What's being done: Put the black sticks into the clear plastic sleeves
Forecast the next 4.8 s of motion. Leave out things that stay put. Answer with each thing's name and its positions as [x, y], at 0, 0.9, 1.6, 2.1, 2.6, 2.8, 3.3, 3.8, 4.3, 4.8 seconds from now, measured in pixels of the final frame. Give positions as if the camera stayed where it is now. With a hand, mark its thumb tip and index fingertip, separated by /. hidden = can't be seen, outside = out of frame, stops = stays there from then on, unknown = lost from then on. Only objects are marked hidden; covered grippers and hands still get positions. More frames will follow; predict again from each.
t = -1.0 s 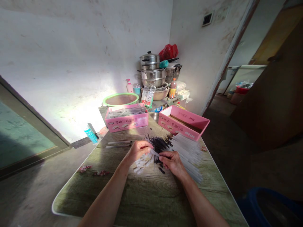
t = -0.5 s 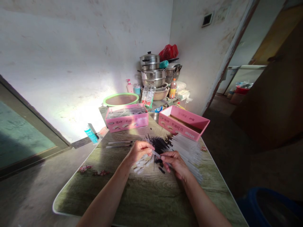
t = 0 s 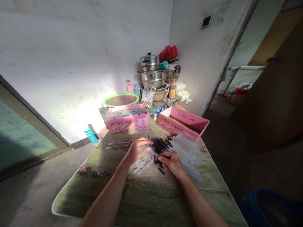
clear plastic pen sleeve: [156, 154] [117, 147] stops
left hand: [151, 148]/[154, 144] [112, 149]/[115, 147] [132, 140]/[134, 138] [157, 156]/[161, 156] [149, 149]/[154, 149] stops
right hand: [159, 157]/[158, 159] [165, 149]/[163, 151] [164, 155]/[161, 155] [167, 157]/[163, 156] [168, 154]/[165, 153] [165, 158]/[163, 159] [168, 156]/[168, 156] [168, 153]/[167, 154] [178, 150]/[178, 151] [172, 157]/[174, 156]

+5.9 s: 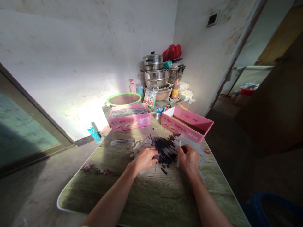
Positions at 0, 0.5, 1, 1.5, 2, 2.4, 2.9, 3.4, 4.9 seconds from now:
clear plastic pen sleeve: [179, 154] [173, 154] [183, 146] [182, 145] [170, 150] [177, 148] [175, 148] [173, 148] [173, 147]
thin black stick: hidden [135, 139] [151, 140] [159, 144] hidden hidden hidden hidden hidden
left hand: [158, 161]/[159, 158] [142, 144]/[146, 144] [143, 140]/[146, 140] [146, 141]/[149, 141] [161, 153]/[162, 144] [160, 164]/[163, 163] [158, 150]/[156, 148] [161, 152]/[158, 150] [158, 145]/[159, 152]
right hand: [180, 147]/[180, 150] [175, 147]/[175, 153] [188, 144]/[189, 147] [187, 144]/[188, 147] [177, 148]/[178, 148] [183, 147]/[182, 148] [182, 148]/[182, 148] [179, 147]/[180, 148] [178, 146]/[178, 148]

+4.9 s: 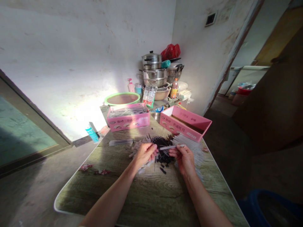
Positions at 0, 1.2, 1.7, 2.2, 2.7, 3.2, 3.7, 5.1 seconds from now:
clear plastic pen sleeve: [171, 147] [171, 147] [170, 147] [171, 147] [170, 148] [174, 149] [174, 151] [163, 159]
left hand: [157, 145]/[157, 152] [157, 146]/[157, 154] [158, 147]/[158, 154] [158, 148]/[158, 154] [160, 153]/[157, 151] [156, 154]/[159, 153] [154, 155]/[157, 151] [154, 144]/[154, 142]
right hand: [176, 146]/[177, 148] [176, 146]/[177, 148] [177, 145]/[177, 148] [176, 146]/[177, 148] [176, 146]/[176, 148] [178, 146]/[178, 149] [178, 146]/[177, 149] [162, 156]/[162, 158]

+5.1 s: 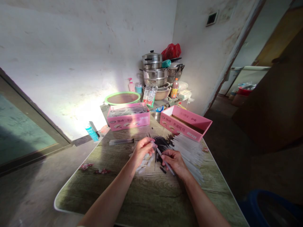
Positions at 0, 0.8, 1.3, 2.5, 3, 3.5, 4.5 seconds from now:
clear plastic pen sleeve: [163, 158] [162, 156] [162, 155] [121, 142] [121, 144] hidden hidden
left hand: [154, 143]/[154, 141] [157, 147]/[156, 147] [158, 149]/[156, 148] [115, 143]/[118, 142] [117, 146]/[119, 144] unknown
right hand: [162, 156]/[162, 158] [162, 155]/[161, 157] [163, 154]/[162, 158] [168, 150]/[167, 149] [169, 150]/[168, 149] [170, 149]/[169, 149] [179, 153]/[180, 154]

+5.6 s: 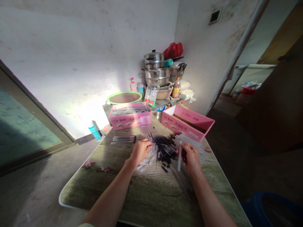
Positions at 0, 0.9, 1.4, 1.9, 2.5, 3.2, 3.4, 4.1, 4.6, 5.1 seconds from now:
clear plastic pen sleeve: [180, 156] [174, 153] [175, 153] [175, 153] [179, 146] [179, 145] [179, 143] [178, 146] [175, 146] [175, 147]
thin black stick: hidden hidden hidden hidden [149, 137] [158, 142] [162, 141] hidden hidden hidden
left hand: [151, 146]/[154, 146] [165, 157]/[166, 157] [165, 156]/[174, 155] [166, 156]/[170, 159] [141, 134]/[141, 133] [148, 137]/[147, 137] [152, 140]/[153, 140] [150, 142]/[152, 141] [158, 151]/[158, 149] [158, 150]/[158, 150]
right hand: [182, 144]/[181, 149] [175, 145]/[177, 148] [177, 145]/[178, 147] [178, 145]/[179, 147] [185, 144]/[187, 145] [185, 144]/[188, 146] [185, 144]/[188, 146] [182, 145]/[184, 145] stops

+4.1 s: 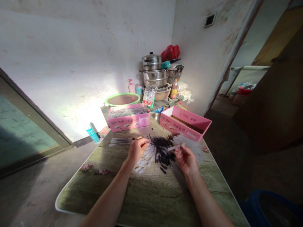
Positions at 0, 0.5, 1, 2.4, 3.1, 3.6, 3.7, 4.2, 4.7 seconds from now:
clear plastic pen sleeve: [176, 147] [173, 147] stops
left hand: [148, 144]/[150, 142] [157, 152]/[156, 151] [156, 151]/[156, 151] [158, 147]/[156, 146] [158, 147]/[156, 146] [151, 149]/[152, 150] [151, 151]/[154, 149] [158, 162]/[158, 160] [157, 148]/[156, 147]

